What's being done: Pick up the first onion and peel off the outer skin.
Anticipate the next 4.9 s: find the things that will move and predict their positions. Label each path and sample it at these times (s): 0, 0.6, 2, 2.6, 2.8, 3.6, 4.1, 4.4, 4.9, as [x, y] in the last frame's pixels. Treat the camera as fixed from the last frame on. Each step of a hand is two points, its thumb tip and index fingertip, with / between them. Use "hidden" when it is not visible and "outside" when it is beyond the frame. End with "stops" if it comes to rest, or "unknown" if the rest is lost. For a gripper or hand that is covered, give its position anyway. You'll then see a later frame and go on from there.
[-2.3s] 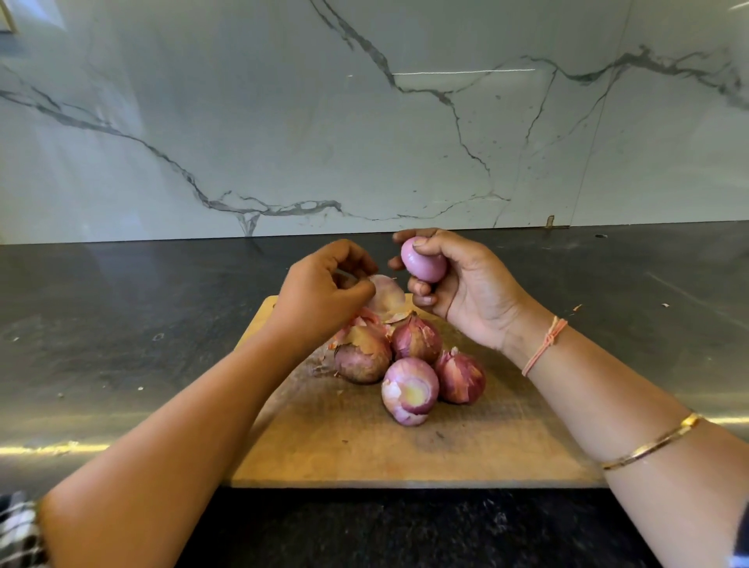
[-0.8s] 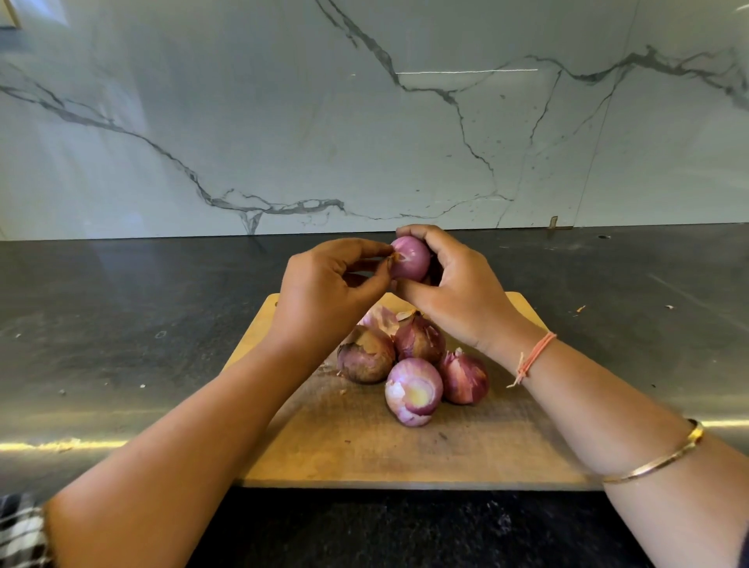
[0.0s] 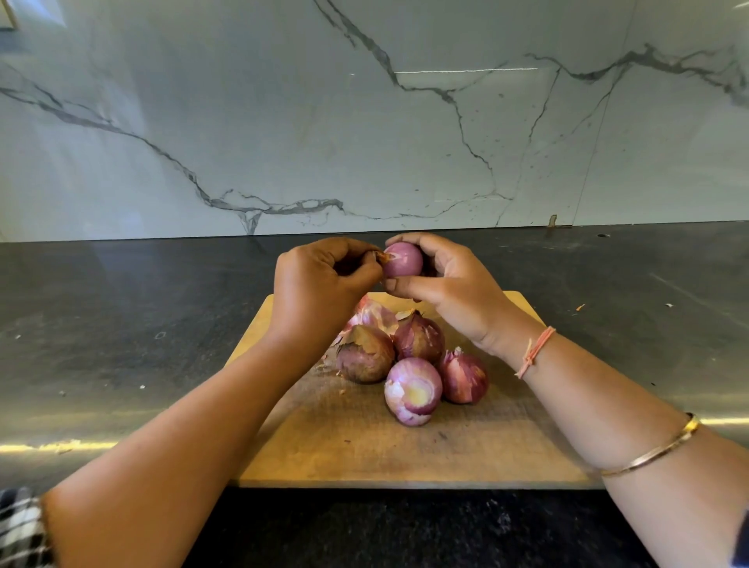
left hand: [371, 255]/[382, 252] [351, 247]/[364, 251] [377, 273]/[383, 254] [394, 261]/[404, 256] [391, 260]/[402, 256] [379, 252]/[387, 253] [393, 258]/[397, 250] [389, 259]/[396, 249] [382, 253]/[391, 253]
right hand: [379, 286]/[380, 249] [379, 289]/[394, 243] [380, 294]/[405, 250] [382, 280]/[388, 250] [381, 276]/[387, 244] [377, 285]/[385, 244] [384, 270]/[390, 239] [378, 283]/[384, 246] [384, 282]/[382, 243]

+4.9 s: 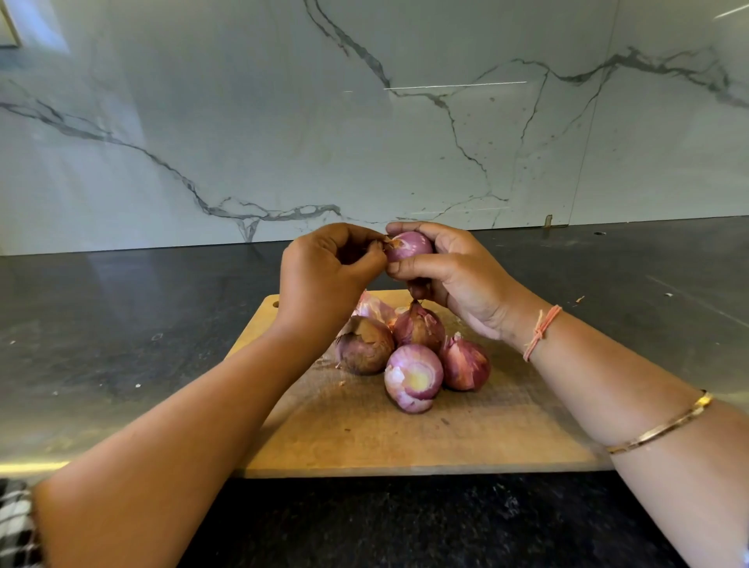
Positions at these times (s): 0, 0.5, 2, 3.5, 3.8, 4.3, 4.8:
left hand: [379, 242]/[388, 241] [385, 247]/[387, 241] [379, 244]/[384, 240] [380, 255]/[387, 239] stops
right hand: [382, 272]/[379, 234] [387, 265]/[397, 225] [396, 273]/[386, 243] [382, 277]/[378, 247] stops

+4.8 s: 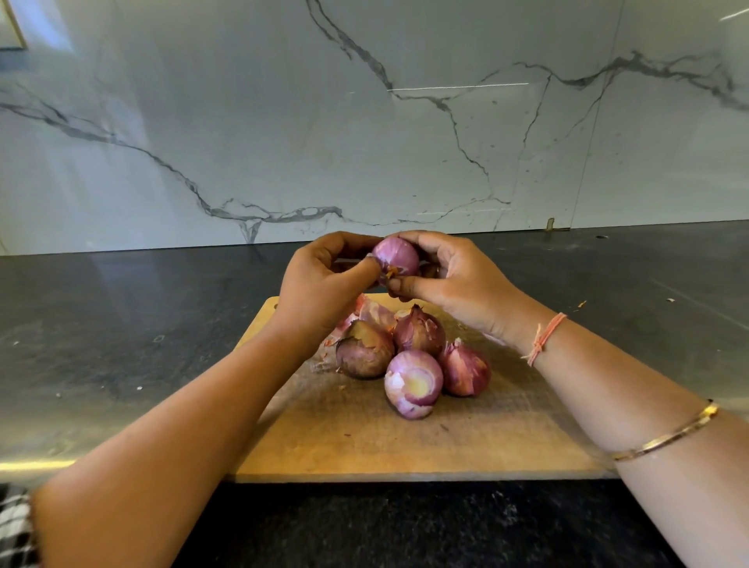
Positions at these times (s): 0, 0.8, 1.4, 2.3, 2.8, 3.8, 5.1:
left hand: [377, 264]/[386, 244] [361, 267]/[382, 247] [372, 268]/[382, 251] [359, 271]/[375, 245] [368, 254]/[386, 234] [373, 261]/[382, 260] [375, 265]/[390, 237]
right hand: [383, 286]/[376, 247] [388, 287]/[378, 251] [376, 294]/[382, 255] [373, 290]/[383, 255] [396, 259]/[391, 233] [381, 273]/[386, 251] [388, 267]/[379, 242]

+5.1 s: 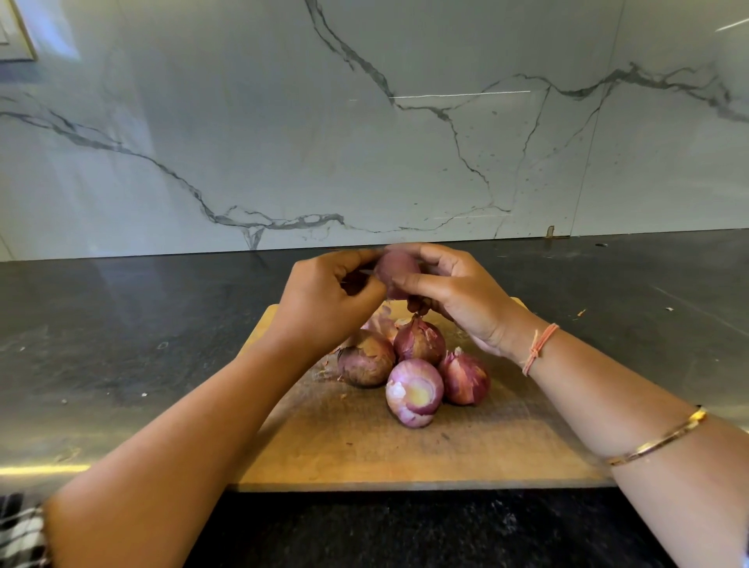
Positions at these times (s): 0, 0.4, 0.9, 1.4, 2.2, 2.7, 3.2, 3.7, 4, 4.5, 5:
left hand: [377, 275]/[392, 247] [373, 275]/[387, 247] [379, 272]/[388, 248] [385, 271]/[389, 254] [360, 270]/[371, 255] [385, 272]/[382, 257] [382, 269]/[376, 255] [356, 267]/[369, 259] [383, 268]/[386, 262] [373, 275]/[379, 270] [372, 267]/[383, 261]
right hand: [389, 277]/[381, 252] [388, 281]/[378, 255] [392, 280]/[381, 254] [393, 265]/[385, 264] [402, 257]/[387, 242] [392, 267]/[377, 247] [386, 277]/[371, 253] [403, 262]/[379, 244] [401, 263]/[384, 251] [393, 277]/[374, 258] [404, 257]/[384, 243]

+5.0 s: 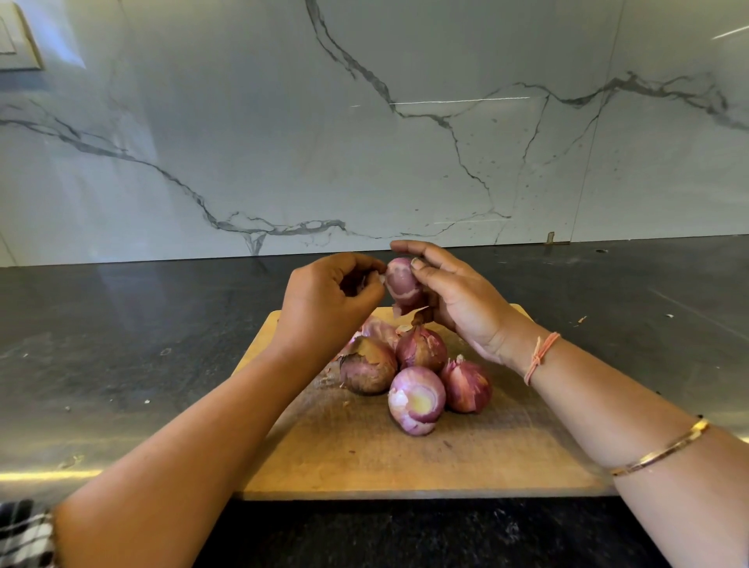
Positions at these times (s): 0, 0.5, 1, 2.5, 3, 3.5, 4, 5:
small red onion: [406, 281] [410, 281] [398, 278] [391, 279] [396, 283] [407, 281] stops
left hand: [374, 275]/[385, 269] [384, 284]/[391, 276] [398, 288]/[390, 265] [383, 279]/[383, 270] [363, 273]/[379, 272] [390, 274]/[396, 273] [374, 275]/[382, 276] [396, 282]/[398, 280]
right hand: [406, 265]/[386, 251] [406, 269]/[406, 256] [397, 263]/[386, 264] [395, 271]/[381, 268] [406, 272]/[382, 268] [409, 266]/[401, 261] [405, 262]/[385, 258] [394, 303]/[384, 263]

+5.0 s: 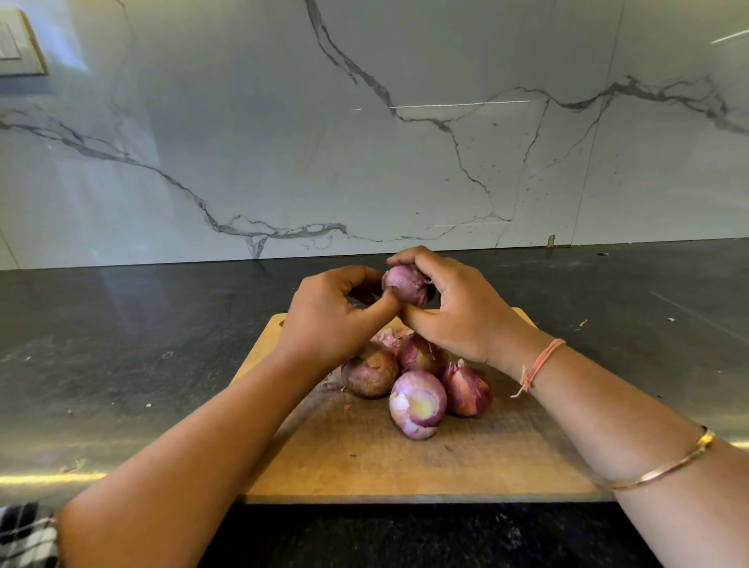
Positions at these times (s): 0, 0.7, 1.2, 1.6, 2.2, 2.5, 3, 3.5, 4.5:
small red onion: [405, 286] [398, 287] [413, 270] [418, 276] [403, 286] [403, 286] [402, 280] [413, 279] [414, 279]
left hand: [396, 287]/[399, 284] [369, 284]/[377, 289] [368, 277]/[372, 288] [391, 274]/[385, 255] [392, 284]/[394, 264] [384, 280]/[393, 271] [362, 261]/[364, 285] [379, 278]/[380, 295] [378, 278]/[384, 280]
right hand: [395, 307]/[385, 267] [385, 311]/[377, 269] [399, 292]/[398, 256] [410, 302]/[390, 254] [388, 305]/[374, 261] [382, 305]/[373, 261] [387, 302]/[378, 262] [399, 284]/[392, 259] [406, 285]/[387, 259]

